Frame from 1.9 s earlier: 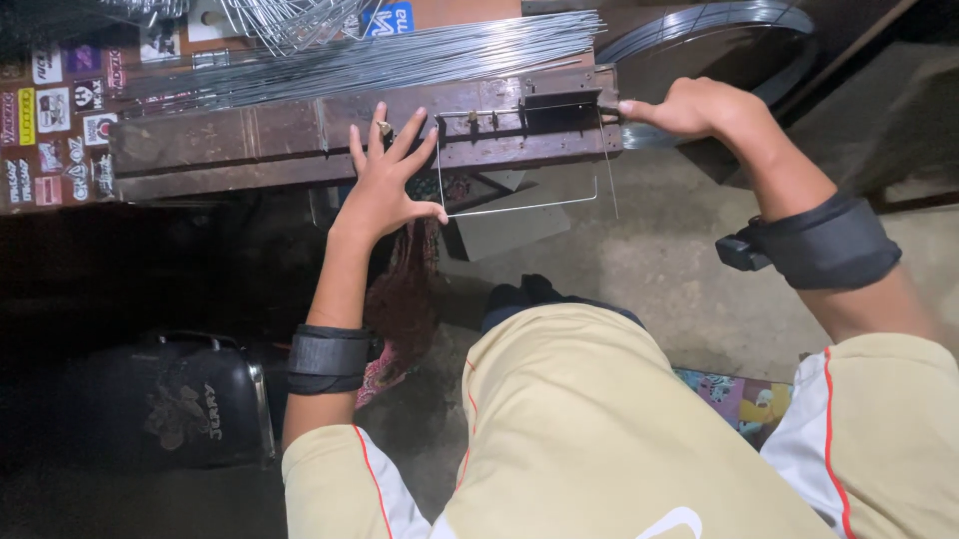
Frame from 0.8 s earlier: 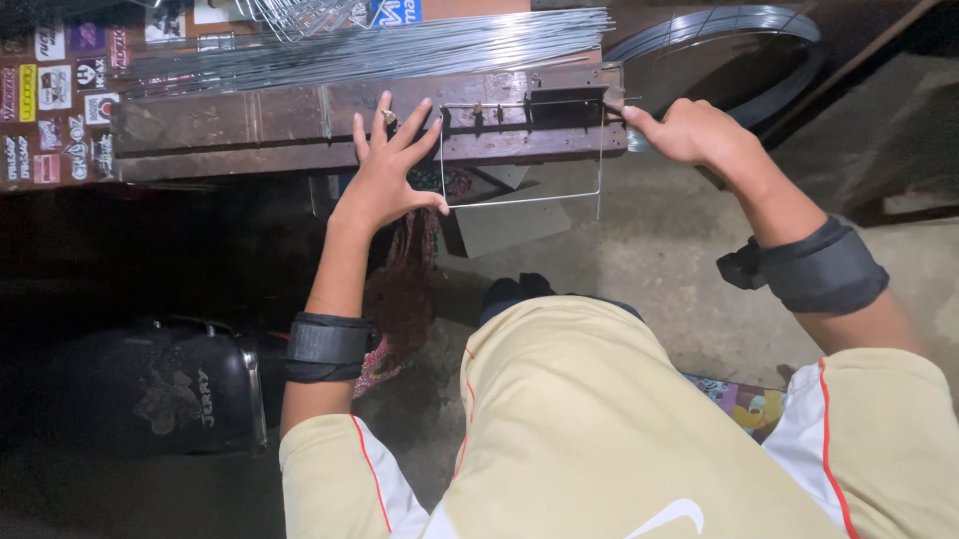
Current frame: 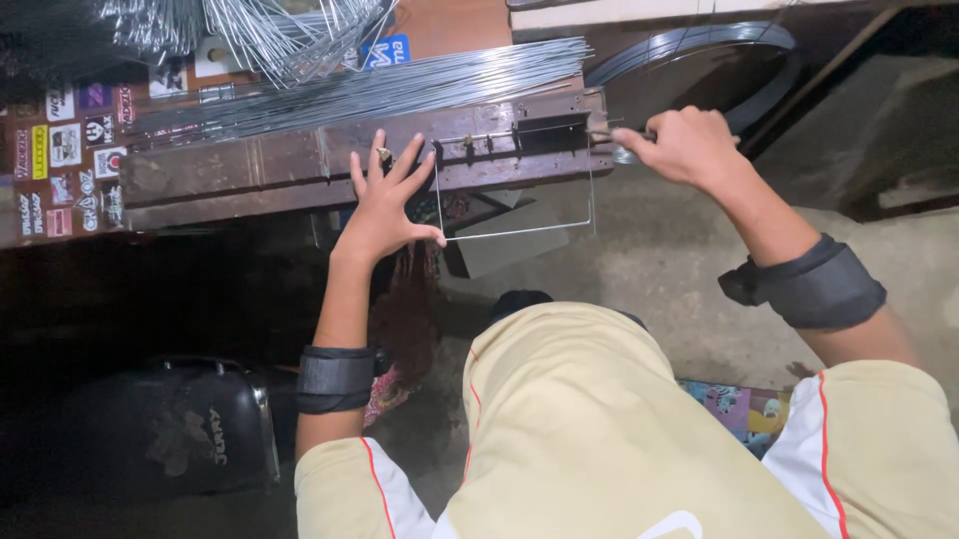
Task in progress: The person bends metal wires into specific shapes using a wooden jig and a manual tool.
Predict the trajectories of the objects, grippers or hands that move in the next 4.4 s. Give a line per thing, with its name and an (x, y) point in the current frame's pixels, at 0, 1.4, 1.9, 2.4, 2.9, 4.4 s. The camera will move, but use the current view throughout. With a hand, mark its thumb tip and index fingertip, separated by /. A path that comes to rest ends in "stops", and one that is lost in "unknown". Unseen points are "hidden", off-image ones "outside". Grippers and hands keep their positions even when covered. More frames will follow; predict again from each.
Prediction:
bent rectangular metal wire: (517, 231) (532, 180) (545, 127) (563, 279) (564, 267) (565, 260)
metal bending tool with wooden handle: (659, 138) (613, 173) (620, 114) (634, 103) (642, 111) (625, 120)
left hand: (442, 249)/(433, 158) (482, 207)/(479, 148) (499, 153)/(496, 134) (506, 150)/(495, 132) stops
right hand: (619, 136)/(660, 149) (598, 176)/(597, 165) (593, 118)/(596, 109) (604, 109)/(612, 107) (616, 109)/(627, 100) (604, 112)/(603, 98)

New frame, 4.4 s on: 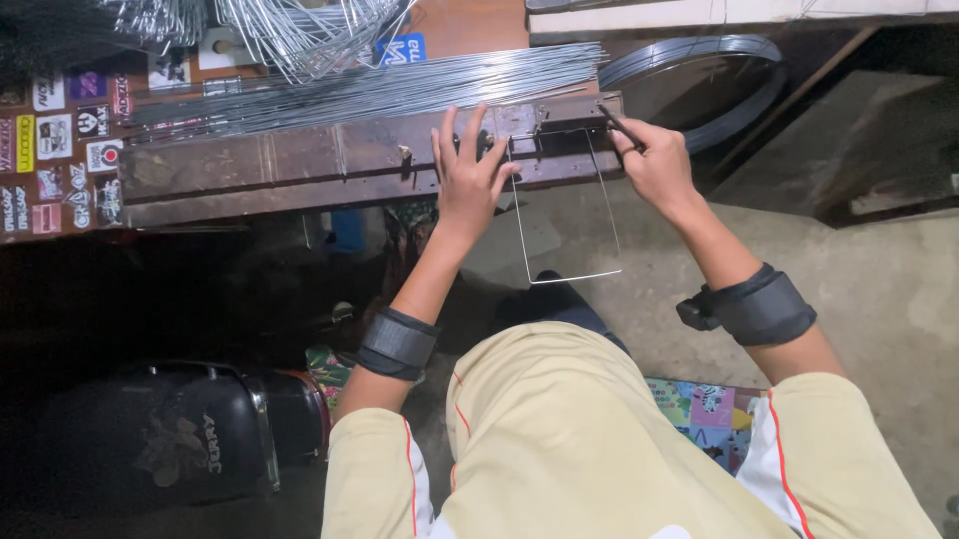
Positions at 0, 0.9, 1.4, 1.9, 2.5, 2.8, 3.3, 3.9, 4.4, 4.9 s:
bent rectangular metal wire: (575, 277) (562, 278) (563, 281) (562, 282) (556, 285) (552, 287) (541, 295) (532, 299) (525, 301) (523, 299)
metal bending tool with wooden handle: (635, 141) (680, 108) (665, 74) (639, 63) (635, 54) (641, 57) (656, 64) (660, 77) (667, 98) (667, 117)
left hand: (516, 169)/(504, 145) (513, 196)/(493, 145) (511, 199)/(494, 142) (512, 200)/(495, 145) (507, 195)/(494, 146) stops
right hand: (615, 133)/(613, 118) (647, 129)/(684, 118) (628, 121)/(662, 79) (621, 114)/(655, 58) (617, 117)/(646, 70) (615, 117)/(651, 69) (614, 122)/(655, 78) (616, 122)/(664, 81) (617, 127)/(670, 113) (619, 131)/(667, 134)

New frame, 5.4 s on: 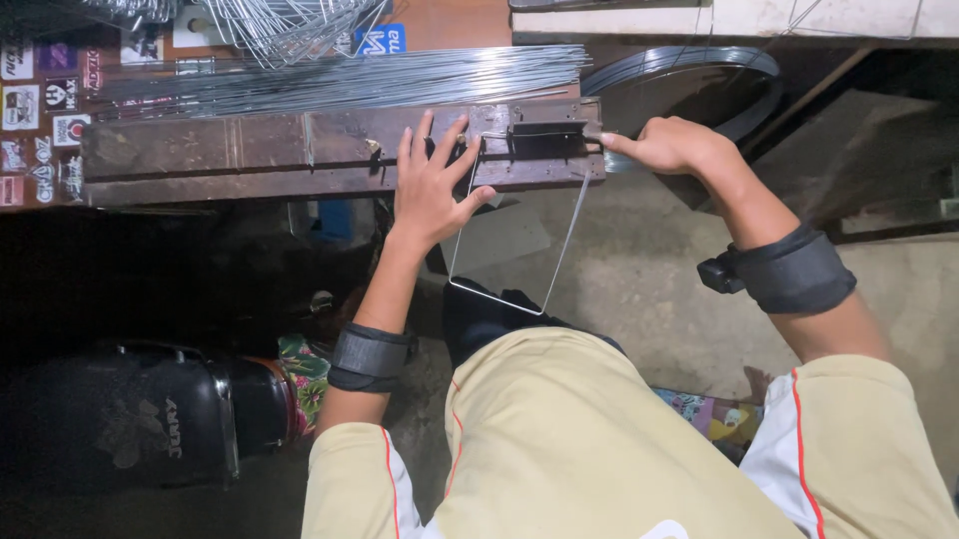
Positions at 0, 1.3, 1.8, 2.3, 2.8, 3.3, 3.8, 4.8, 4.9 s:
metal bending tool with wooden handle: (656, 147) (647, 171) (655, 161) (605, 214) (596, 190) (600, 184) (599, 180) (595, 169) (596, 166)
left hand: (495, 193)/(477, 143) (489, 184)/(476, 142) (491, 192)/(480, 149) (461, 197)/(455, 174) (477, 201)/(456, 207) (462, 190)/(460, 197) (463, 191)/(461, 198) (459, 173)/(461, 166) (458, 169)/(462, 168)
right hand: (606, 142)/(650, 162) (602, 147)/(639, 179) (616, 161)/(658, 174) (582, 232)/(582, 224) (575, 207)/(581, 212) (573, 198)/(579, 204) (571, 191)/(577, 200) (575, 187)/(579, 197) (576, 180)/(580, 193)

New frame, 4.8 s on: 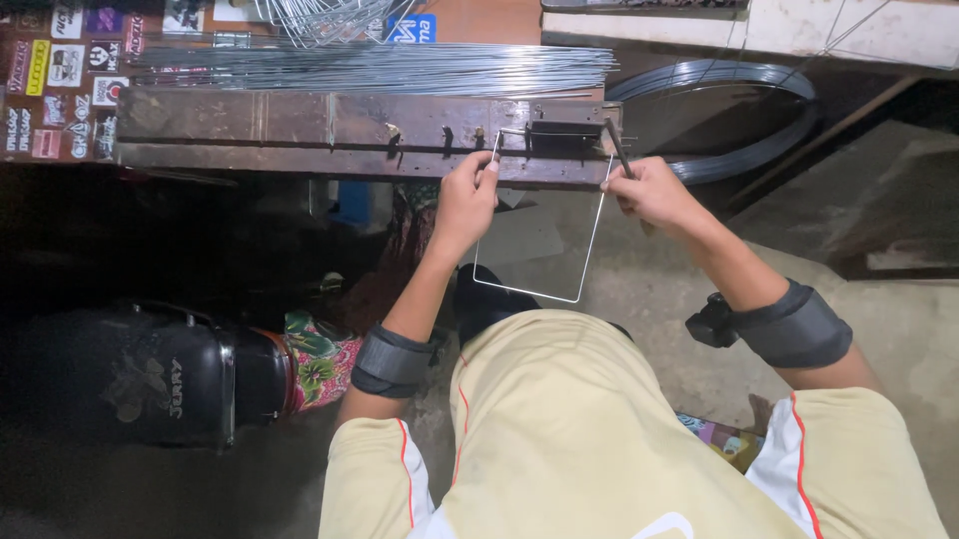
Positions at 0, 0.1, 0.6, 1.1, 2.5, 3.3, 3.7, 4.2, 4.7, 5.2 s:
bent rectangular metal wire: (526, 292) (529, 289) (529, 288) (537, 285) (538, 287) (540, 277) (560, 263) (553, 218) (458, 217) (370, 238)
metal bending tool with wooden handle: (628, 169) (629, 166) (626, 165) (629, 160) (630, 160) (635, 156) (649, 150) (661, 127) (600, 88) (498, 101)
left hand: (495, 164)/(497, 158) (495, 160)/(498, 161) (494, 158)/(497, 158) (502, 155)/(503, 159) (499, 156)/(503, 163) (510, 150)/(511, 156) (507, 160)/(513, 159) (486, 150)/(492, 133) (376, 163)/(379, 145) (302, 188)/(306, 169)
right hand: (606, 186)/(610, 196) (607, 179)/(611, 192) (604, 178)/(606, 190) (603, 172)/(610, 182) (600, 169)/(601, 177) (604, 162)/(606, 171) (617, 153)/(616, 164) (628, 126)/(626, 128) (592, 116)/(568, 87) (498, 113)/(474, 95)

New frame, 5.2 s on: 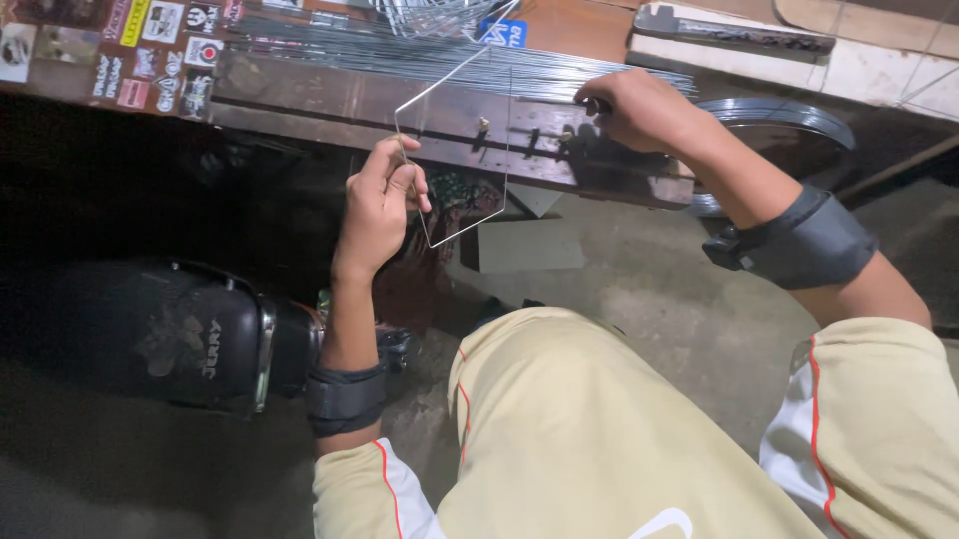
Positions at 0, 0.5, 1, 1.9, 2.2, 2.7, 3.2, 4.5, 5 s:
bent rectangular metal wire: (468, 228) (453, 222) (544, 196) (630, 222) (631, 231) (637, 243) (634, 226) (620, 252) (638, 233)
metal bending tool with wooden handle: (596, 108) (572, 125) (607, 117) stops
left hand: (411, 167)/(419, 148) (407, 166)/(418, 148) (469, 121)/(471, 97) (580, 100)/(573, 39) (598, 114)/(602, 55) (617, 155)/(637, 98) (568, 113)/(557, 55) (597, 149)/(630, 128) (548, 96)/(559, 73)
right hand: (601, 121)/(580, 99) (576, 121)/(569, 104) (603, 158)/(593, 110) (690, 194)/(694, 146) (690, 198)/(693, 151) (675, 204)/(667, 165) (691, 194)/(695, 153) (648, 207)/(634, 190) (686, 186)/(672, 175)

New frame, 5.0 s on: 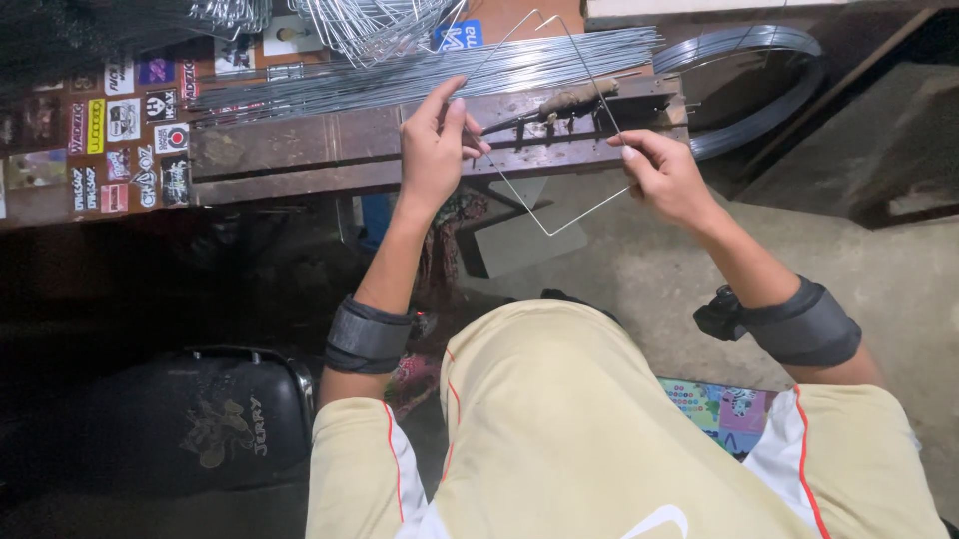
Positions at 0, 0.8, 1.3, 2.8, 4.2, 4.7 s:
bent rectangular metal wire: (589, 211) (593, 219) (588, 213) (562, 201) (553, 198) (559, 207)
left hand: (461, 103)/(467, 76) (491, 116)/(497, 90) (480, 121)/(461, 81) (482, 120)/(458, 61) (478, 119)/(446, 58) (446, 92)/(447, 65)
right hand: (625, 152)/(610, 145) (622, 156)/(616, 157) (624, 154)/(614, 154) (601, 149)/(587, 144) (595, 146)/(583, 144) (597, 153)/(581, 148)

